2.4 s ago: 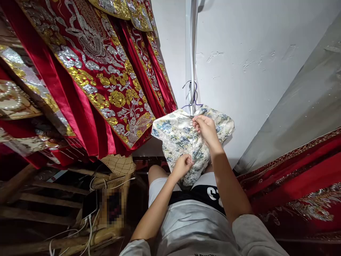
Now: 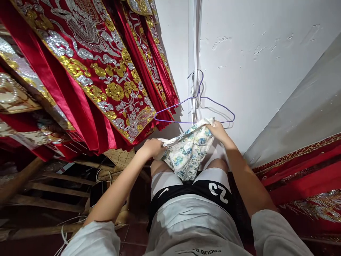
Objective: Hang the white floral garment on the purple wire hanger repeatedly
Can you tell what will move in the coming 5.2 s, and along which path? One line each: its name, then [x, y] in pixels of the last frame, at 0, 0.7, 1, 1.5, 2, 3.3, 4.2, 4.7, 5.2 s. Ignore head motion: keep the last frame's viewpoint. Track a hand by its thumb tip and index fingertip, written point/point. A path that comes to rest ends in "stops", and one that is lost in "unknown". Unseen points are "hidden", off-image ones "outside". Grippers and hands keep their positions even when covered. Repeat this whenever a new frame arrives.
white floral garment: [188, 149] [190, 150] [200, 142] [203, 142] [207, 166] [187, 138] [187, 137] [189, 138] [191, 137]
purple wire hanger: [197, 110] [203, 112] [201, 109] [200, 106] [189, 124] [196, 103] [190, 107] stops
left hand: [167, 149]/[163, 150] [164, 117]/[174, 108] [165, 112]/[172, 108] [176, 102]/[171, 111] [196, 121]/[196, 124] [169, 141]/[168, 139] [171, 152]/[171, 151] [191, 156]/[191, 155] [191, 157]/[191, 160]
right hand: [204, 124]/[206, 126] [212, 133]/[207, 127] [237, 123]/[236, 115] unknown

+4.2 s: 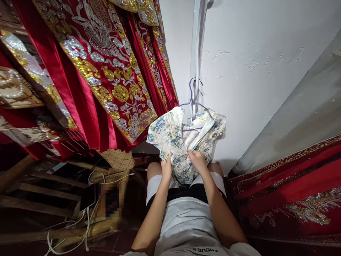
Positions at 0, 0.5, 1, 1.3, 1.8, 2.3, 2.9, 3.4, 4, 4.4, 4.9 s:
white floral garment: [185, 141] [188, 141] [189, 141] [188, 140] [191, 145] [189, 139] [198, 156] [201, 151] [189, 151] [190, 151] [199, 141]
purple wire hanger: [192, 112] [192, 112] [192, 112] [192, 112] [192, 112] [192, 112] [192, 112] [192, 112] [192, 112] [199, 116] [195, 110]
left hand: [170, 155]/[169, 154] [189, 159]/[189, 158] [189, 161]/[189, 163] [189, 162]/[189, 164] [193, 115]/[193, 116] [150, 130]/[153, 132] [192, 141]/[193, 144] [189, 155]/[185, 160] [163, 142]/[161, 144] [166, 121]/[172, 114] [163, 110]/[163, 108]
right hand: [188, 151]/[192, 160] [187, 154]/[190, 162] [190, 152]/[190, 157] [191, 119]/[192, 124] [194, 117]/[193, 123] [192, 148]/[193, 154] [199, 142]/[190, 149] [208, 129]/[209, 125] [207, 130]/[208, 133] [213, 132]/[212, 122] unknown

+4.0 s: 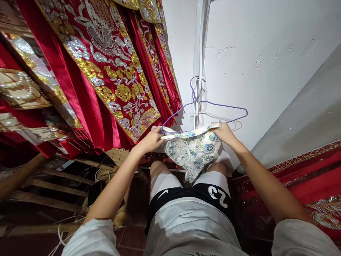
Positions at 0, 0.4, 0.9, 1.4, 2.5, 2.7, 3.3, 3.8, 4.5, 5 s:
white floral garment: [192, 151] [193, 150] [202, 141] [201, 141] [158, 176] [178, 146] [195, 145] [190, 141] [194, 140] [194, 138]
purple wire hanger: [200, 114] [201, 115] [198, 109] [196, 107] [183, 128] [203, 118] [200, 111] stops
left hand: [166, 141]/[164, 144] [169, 120]/[175, 113] [166, 109]/[166, 107] [173, 110]/[176, 106] [194, 104]/[186, 123] [163, 88]/[176, 97] [178, 144]/[175, 144] [177, 147]/[175, 147] [191, 159]/[190, 156] [194, 157]/[194, 159]
right hand: [211, 129]/[211, 132] [217, 131]/[216, 120] unknown

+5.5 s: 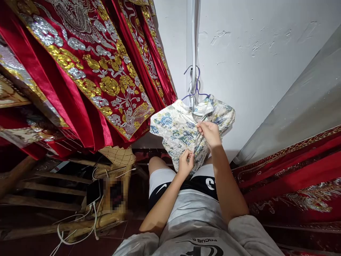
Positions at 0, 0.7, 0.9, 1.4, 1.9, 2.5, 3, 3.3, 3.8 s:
white floral garment: [189, 132] [193, 136] [191, 135] [197, 133] [200, 150] [193, 145] [187, 145] [186, 143] [198, 142]
purple wire hanger: [194, 100] [194, 100] [194, 100] [194, 100] [194, 100] [194, 100] [194, 100] [206, 109] [201, 106]
left hand: [193, 155]/[193, 157] [193, 111]/[193, 107] [182, 100]/[183, 102] [161, 130]/[162, 135] [200, 136]/[199, 137] [179, 147]/[171, 153] [158, 122]/[153, 122] [165, 106]/[163, 104] [172, 108]/[173, 111]
right hand: [197, 123]/[198, 129] [197, 105]/[196, 112] [194, 122]/[197, 127] [197, 140]/[199, 145] [200, 131]/[190, 134] [203, 119]/[202, 112] [213, 127]/[207, 125] [213, 134]/[201, 127] [226, 125]/[228, 105]

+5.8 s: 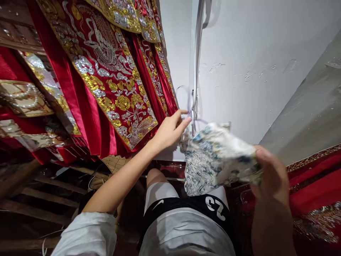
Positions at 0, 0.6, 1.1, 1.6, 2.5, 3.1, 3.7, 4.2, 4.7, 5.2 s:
white floral garment: [216, 158] [161, 179] [189, 147] [190, 150] [190, 145] [192, 145] [191, 146] [192, 146] stops
purple wire hanger: [196, 124] [174, 144] [189, 116] [195, 121] [191, 120] stops
left hand: [189, 118]/[188, 119] [178, 132]/[173, 143] [184, 99]/[177, 105] [188, 123]/[190, 113] [185, 147]/[185, 148] [187, 156]/[187, 155] [186, 157]/[187, 155] [192, 160]/[191, 154] [187, 162]/[187, 156] [191, 161]/[191, 164]
right hand: [257, 152]/[247, 153] [187, 146]/[183, 128] [212, 111]/[217, 115] [219, 126]/[217, 124] [194, 148]/[193, 154] [190, 150]/[192, 154] [191, 147]/[192, 152] [191, 156]/[193, 161] [189, 152]/[190, 160] [189, 158]/[193, 167]

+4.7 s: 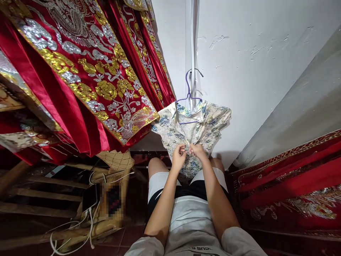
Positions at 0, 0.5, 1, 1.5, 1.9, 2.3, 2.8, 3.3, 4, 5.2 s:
white floral garment: [191, 135] [194, 135] [191, 137] [192, 139] [189, 135] [198, 133] [195, 138] [200, 150] [184, 151] [200, 138]
left hand: [186, 153]/[186, 147] [191, 151]/[191, 155] [193, 153]/[192, 156] [185, 124]/[186, 119] [147, 108]/[151, 112] [154, 126]/[155, 127] [158, 135]/[159, 141] [197, 144]/[196, 146] [164, 155]/[154, 154] [160, 104]/[158, 105]
right hand: [188, 143]/[190, 150] [188, 148]/[193, 157] [194, 119]/[194, 127] [191, 118]/[190, 127] [193, 135]/[193, 141] [218, 135]/[219, 144] [190, 159]/[194, 164] unknown

